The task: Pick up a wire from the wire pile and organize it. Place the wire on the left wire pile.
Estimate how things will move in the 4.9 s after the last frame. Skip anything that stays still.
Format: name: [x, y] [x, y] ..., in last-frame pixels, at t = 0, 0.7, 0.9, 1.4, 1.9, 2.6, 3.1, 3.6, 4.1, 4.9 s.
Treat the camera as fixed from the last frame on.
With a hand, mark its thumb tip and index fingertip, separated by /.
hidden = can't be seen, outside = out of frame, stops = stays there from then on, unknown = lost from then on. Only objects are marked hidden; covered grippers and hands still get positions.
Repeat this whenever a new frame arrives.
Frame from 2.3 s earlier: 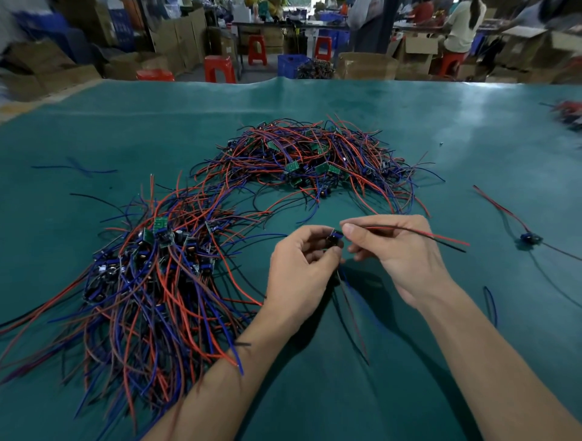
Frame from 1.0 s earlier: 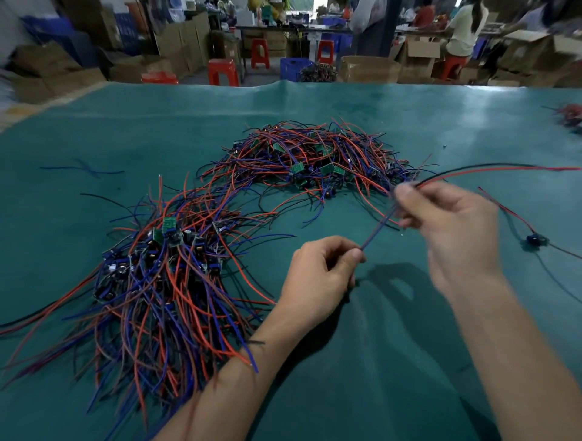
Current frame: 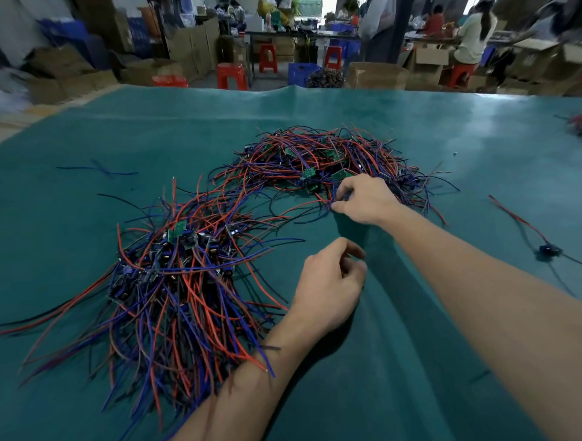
small circuit board with colored wires: [348, 186] [412, 228] [374, 243] [360, 237] [378, 243] [359, 236] [404, 42] hidden hidden hidden
small circuit board with colored wires: hidden [340, 179] [340, 179] [340, 179] [340, 179] [340, 179] [340, 179] [339, 179] [370, 185] [355, 249]
left hand: [358, 263]/[365, 259] [354, 226]/[359, 228] [378, 239]/[377, 260] [349, 245]/[361, 256] [358, 255]/[368, 271] [346, 246]/[359, 255] [362, 263]/[377, 271] [363, 266]/[372, 262] [346, 238]/[356, 243] [352, 238]/[362, 219]
right hand: [330, 204]/[337, 202] [422, 237]/[420, 222] [375, 258]/[376, 237] [375, 231]/[382, 224] [379, 228]/[383, 232] [358, 232]/[352, 243] [380, 63]/[375, 78] [348, 192]/[341, 175] [370, 197]/[377, 209] [352, 243]/[347, 250]

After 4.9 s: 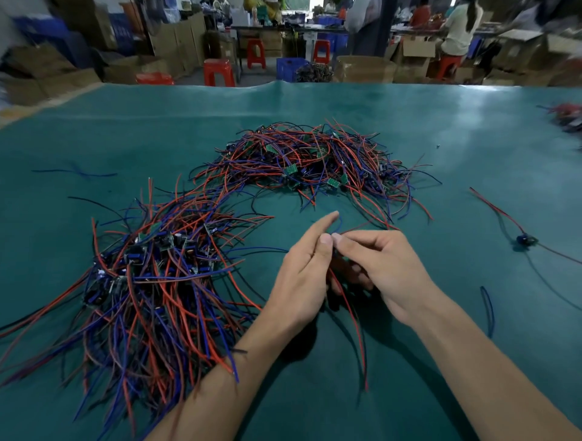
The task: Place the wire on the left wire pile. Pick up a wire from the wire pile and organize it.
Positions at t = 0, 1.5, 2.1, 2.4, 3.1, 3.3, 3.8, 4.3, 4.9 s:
small circuit board with colored wires: [333, 246] [331, 232] [393, 147] [163, 198] hidden hidden hidden hidden hidden
small circuit board with colored wires: [334, 183] [334, 183] [334, 183] [337, 182] [345, 182] [355, 214] [340, 242] [356, 253] [365, 204]
left hand: [329, 234]/[340, 215] [335, 240]/[340, 238] [347, 253]/[355, 268] [345, 254]/[352, 259] [331, 243]/[338, 237] [321, 223]/[338, 247] [331, 245]/[336, 261] [339, 255]/[347, 270] [339, 252]/[347, 266]
right hand: [329, 240]/[324, 246] [338, 230]/[337, 239] [393, 135]/[407, 129] [201, 145]/[230, 162] [343, 173]/[344, 167] [349, 206]/[345, 196] [338, 229]/[333, 231] [444, 194]/[442, 200] [356, 216]/[359, 205]

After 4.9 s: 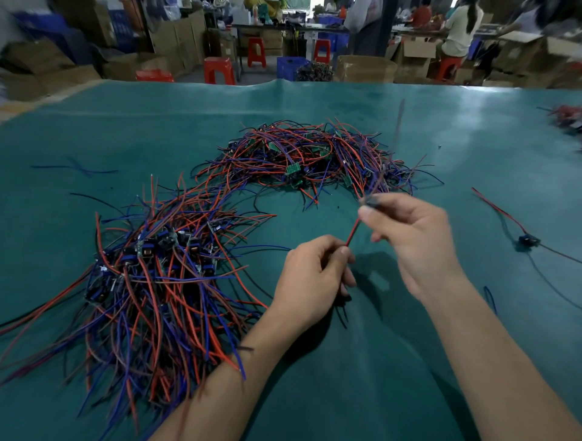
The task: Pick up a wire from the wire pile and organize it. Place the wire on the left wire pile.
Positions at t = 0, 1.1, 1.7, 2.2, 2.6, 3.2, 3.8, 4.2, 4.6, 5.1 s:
small circuit board with colored wires: hidden [358, 209] [336, 232] [350, 239] [359, 246] [338, 227] [229, 147] hidden hidden hidden
small circuit board with colored wires: hidden hidden hidden hidden hidden hidden hidden [314, 187] [327, 207] [338, 234]
left hand: [342, 251]/[351, 264] [339, 259]/[350, 259] [335, 244]/[343, 262] [341, 247]/[350, 261] [346, 254]/[349, 266] [330, 237]/[332, 251] [355, 254]/[358, 262] [352, 255]/[356, 253] [330, 231]/[337, 240] [334, 250]/[336, 251]
right hand: [361, 214]/[364, 204] [358, 212]/[376, 216] [345, 228]/[351, 240] [357, 233]/[349, 225] [358, 223]/[356, 228] [348, 215]/[345, 231] [222, 102]/[238, 149] [315, 188]/[319, 198] [357, 218]/[354, 225] [348, 252]/[349, 267]

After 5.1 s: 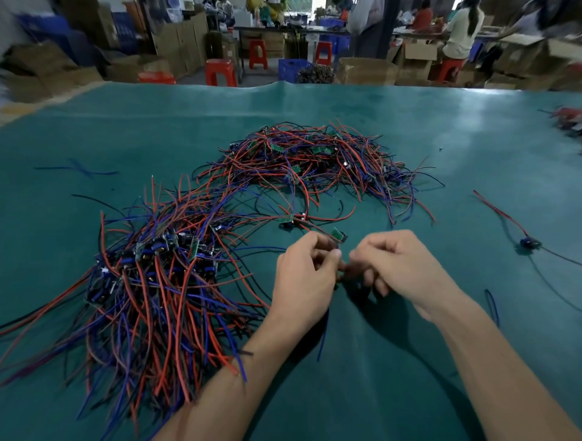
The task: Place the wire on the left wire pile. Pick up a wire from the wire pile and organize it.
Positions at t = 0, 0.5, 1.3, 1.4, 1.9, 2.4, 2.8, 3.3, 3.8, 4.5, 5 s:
small circuit board with colored wires: [338, 236] [373, 231] [369, 240] [356, 250] [352, 245] [331, 226] [406, 188] hidden hidden hidden hidden
small circuit board with colored wires: [298, 221] [298, 221] [298, 221] [298, 221] [298, 221] [298, 221] [298, 221] [286, 223] [383, 116] [340, 245] [340, 252]
small circuit board with colored wires: [286, 225] [286, 225] [286, 225] [286, 225] [286, 225] [286, 225] [286, 225] [334, 219] [374, 214] stops
left hand: [335, 253]/[337, 253] [348, 232]/[352, 258] [363, 259]/[366, 259] [367, 260]/[366, 264] [347, 255]/[355, 271] [329, 239]/[337, 251] [358, 256]/[364, 273] [344, 263]/[348, 275] [344, 258]/[351, 259] [329, 236]/[339, 228] [339, 239]/[339, 231]
right hand: [349, 254]/[350, 269] [366, 243]/[364, 232] [367, 224]/[381, 220] [353, 231]/[372, 231] [354, 230]/[354, 235] [415, 212]/[397, 231] [407, 179]/[413, 179] [270, 215]/[273, 197] [377, 125]/[377, 121] [344, 247]/[342, 240] [345, 252]/[334, 242]

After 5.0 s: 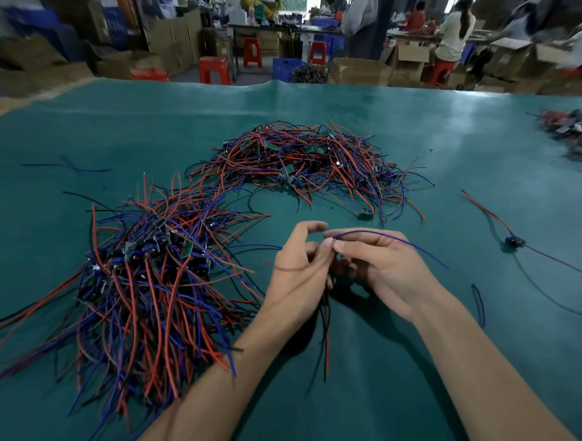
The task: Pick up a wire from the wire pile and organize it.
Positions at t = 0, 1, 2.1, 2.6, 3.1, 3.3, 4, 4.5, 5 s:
small circuit board with colored wires: [331, 250] [355, 250] [363, 251] hidden hidden hidden hidden hidden hidden
small circuit board with colored wires: [365, 215] [365, 215] [365, 215] [365, 215] [365, 215] [363, 213] [313, 234] [331, 237] [353, 244]
left hand: [330, 237]/[330, 229] [341, 256]/[342, 266] [342, 257]/[343, 270] [343, 263]/[342, 276] [341, 256]/[344, 255] [337, 256]/[337, 254] [305, 233]/[319, 236] [324, 236]/[320, 236] [342, 256]/[350, 262]
right hand: [336, 250]/[326, 240] [358, 237]/[353, 237] [388, 223]/[392, 221] unknown

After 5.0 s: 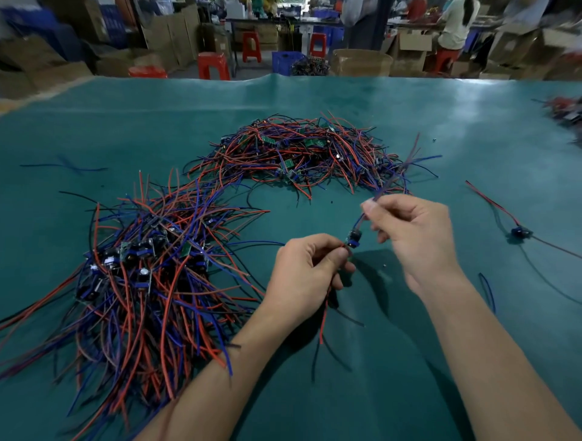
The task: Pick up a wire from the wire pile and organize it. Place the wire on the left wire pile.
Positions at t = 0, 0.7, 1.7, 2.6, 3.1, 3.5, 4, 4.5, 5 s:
small circuit board with colored wires: [354, 238] [369, 202] hidden hidden hidden hidden hidden hidden hidden
small circuit board with colored wires: hidden hidden [381, 180] [369, 219] [349, 241] [342, 234] [327, 231] [328, 232] [344, 234]
left hand: [343, 251]/[351, 257] [339, 248]/[349, 260] [342, 253]/[347, 257] [330, 235]/[338, 234] [337, 247]/[344, 255] [337, 234]/[343, 233] [329, 239]/[311, 220] [334, 235]/[329, 234] [343, 242]/[347, 236]
right hand: [365, 205]/[367, 212] [356, 211]/[359, 205] [382, 181]/[375, 176] [372, 211]/[360, 211] [358, 233]/[360, 242] [339, 238]/[350, 215] [335, 231]/[329, 215] [331, 213]/[329, 226] [351, 212]/[353, 214]

